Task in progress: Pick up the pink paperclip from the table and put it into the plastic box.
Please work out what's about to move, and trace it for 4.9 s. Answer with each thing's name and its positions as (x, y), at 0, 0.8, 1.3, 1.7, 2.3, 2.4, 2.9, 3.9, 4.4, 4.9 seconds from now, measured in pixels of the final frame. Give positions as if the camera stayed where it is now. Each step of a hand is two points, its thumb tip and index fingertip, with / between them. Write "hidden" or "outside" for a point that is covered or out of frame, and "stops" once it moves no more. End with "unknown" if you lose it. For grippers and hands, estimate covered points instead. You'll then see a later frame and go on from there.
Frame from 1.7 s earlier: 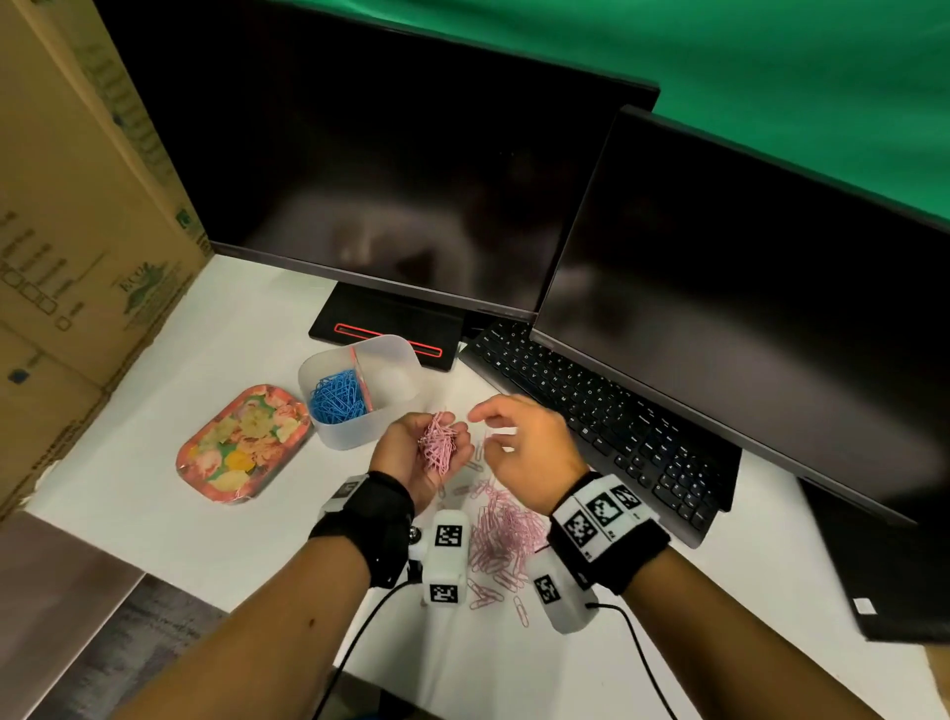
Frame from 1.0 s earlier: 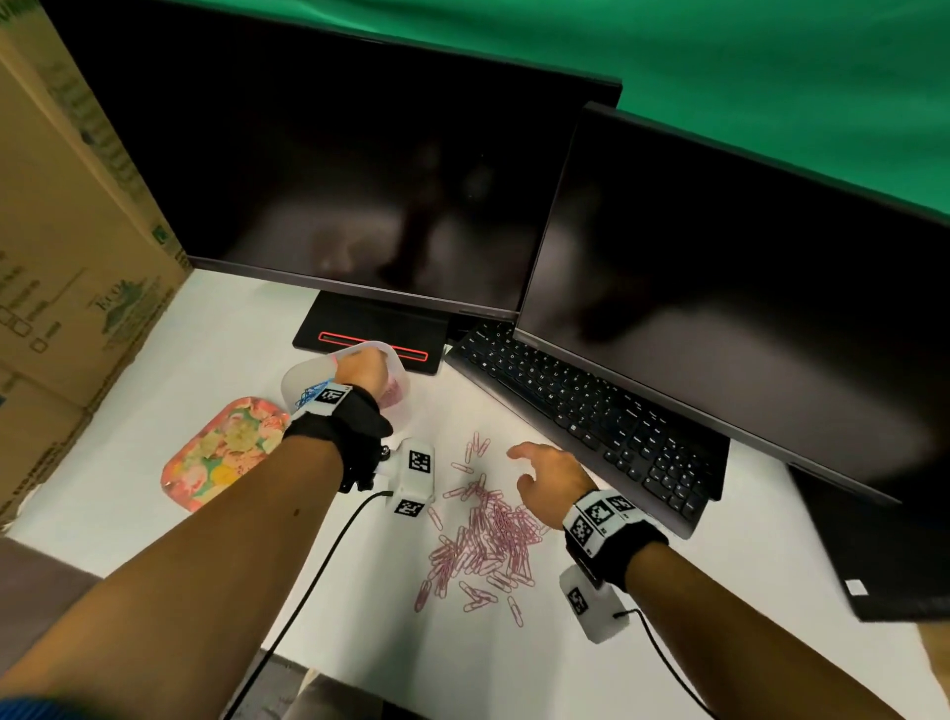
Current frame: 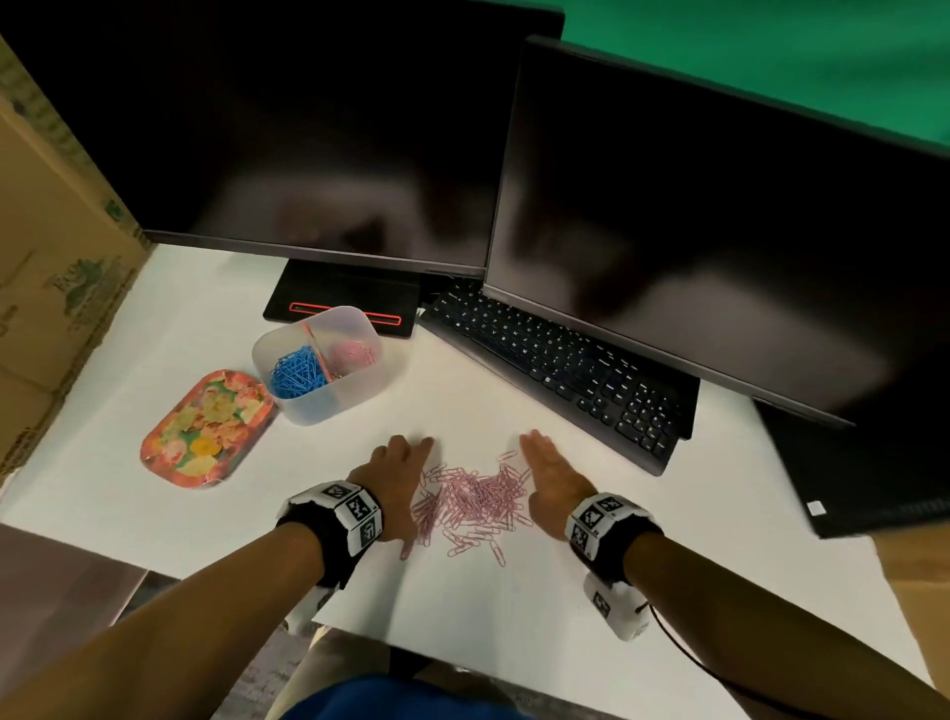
bunch of pink paperclips: (475, 502) (471, 518) (462, 494) (451, 454) (369, 402) (342, 378) (343, 343) hidden hidden hidden
left hand: (414, 538)/(428, 437) (443, 541)/(447, 465) (456, 494)/(469, 476) (444, 409)/(460, 427) (397, 385)/(417, 381) (374, 366)/(391, 362) (337, 303)/(340, 330) (439, 536)/(430, 438) (457, 517)/(456, 476) (458, 496)/(468, 497)
right hand: (536, 490)/(527, 432) (484, 547)/(497, 469) (474, 490)/(468, 489) (470, 459)/(454, 446) (451, 398)/(420, 384) (486, 393)/(459, 374) (525, 443)/(500, 427) (526, 535)/(518, 478) (475, 536)/(483, 460) (470, 490)/(467, 486)

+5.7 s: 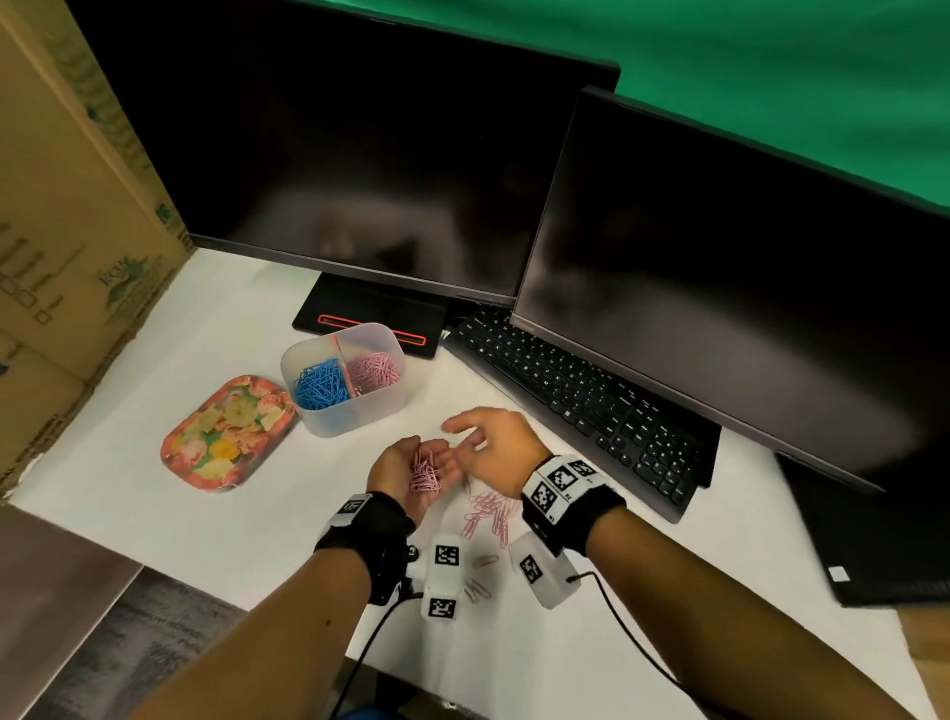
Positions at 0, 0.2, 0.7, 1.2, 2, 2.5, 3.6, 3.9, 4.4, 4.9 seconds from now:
bunch of pink paperclips: (425, 475) (401, 482) (417, 497) (418, 513) (416, 522) (433, 506) hidden hidden hidden hidden
bunch of pink paperclips: (488, 515) (488, 515) (484, 545) (482, 549) (470, 560) (470, 560) (470, 560) (470, 560) (481, 557) (482, 532)
left hand: (418, 441)/(445, 445) (399, 454)/(424, 460) (416, 465)/(440, 474) (416, 476)/(441, 488) (413, 480)/(440, 492) (426, 468)/(454, 477) (440, 475)/(455, 458) (438, 579)/(456, 519) (467, 577)/(464, 513) (461, 526)/(476, 528)
right hand: (463, 451)/(443, 428) (481, 465)/(455, 430) (523, 554)/(482, 514) (507, 560)/(487, 516) (494, 528)/(480, 523) (459, 481)/(447, 477) (489, 555)/(472, 511) (524, 567)/(522, 510) (483, 577)/(493, 508) (478, 526)/(472, 523)

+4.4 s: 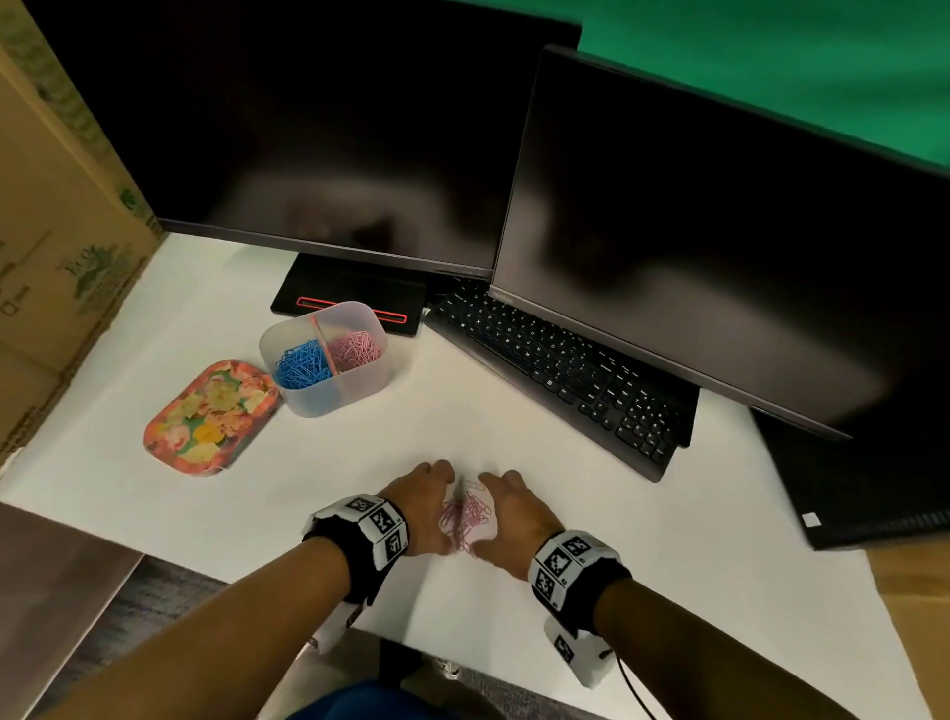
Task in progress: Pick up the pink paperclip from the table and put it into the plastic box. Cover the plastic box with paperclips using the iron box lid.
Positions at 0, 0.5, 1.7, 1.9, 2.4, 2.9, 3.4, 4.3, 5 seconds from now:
bunch of pink paperclips: (466, 517) (466, 493) (390, 453) (397, 458) (414, 468) (419, 457) (347, 341) hidden hidden
left hand: (457, 543)/(452, 483) (449, 494)/(464, 497) (395, 434)/(414, 439) (403, 438)/(422, 443) (414, 447)/(435, 454) (419, 437)/(441, 438) (352, 328)/(370, 318) (476, 483)/(472, 483) (361, 347)/(345, 319)
right hand: (472, 542)/(480, 477) (466, 494)/(460, 493) (471, 524)/(445, 482) (492, 576)/(466, 538) (486, 515)/(463, 507) (440, 448)/(422, 444) (520, 390)/(502, 379) (512, 515)/(489, 498) (431, 407)/(421, 413)

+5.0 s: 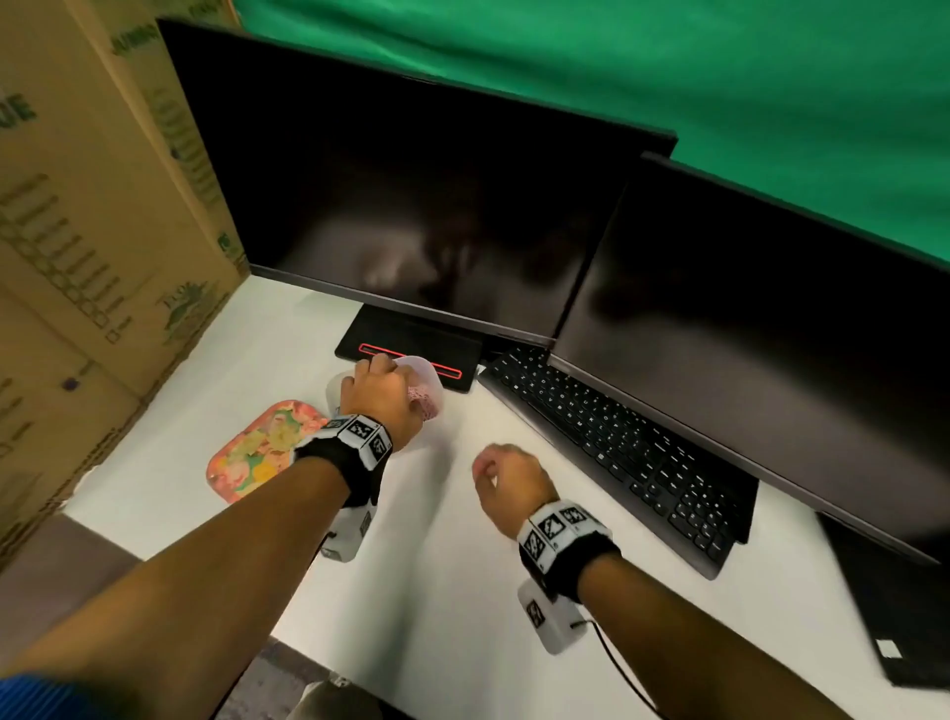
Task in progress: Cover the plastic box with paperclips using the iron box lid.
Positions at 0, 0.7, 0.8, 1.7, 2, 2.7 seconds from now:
clear plastic box: (389, 392) (402, 437) (395, 437) (415, 473) stops
floral tin lid: (264, 448) (264, 448) (264, 448) (436, 433) (430, 449) (431, 447)
left hand: (422, 405)/(409, 375) (384, 473)/(394, 369) (361, 467)/(353, 363) (381, 473)/(439, 381) (372, 484)/(434, 402) (373, 484)/(439, 392)
right hand: (486, 475)/(475, 480) (421, 466)/(416, 372) (412, 470)/(421, 381) (428, 478)/(458, 369) (424, 503)/(440, 388) (423, 505)/(457, 402)

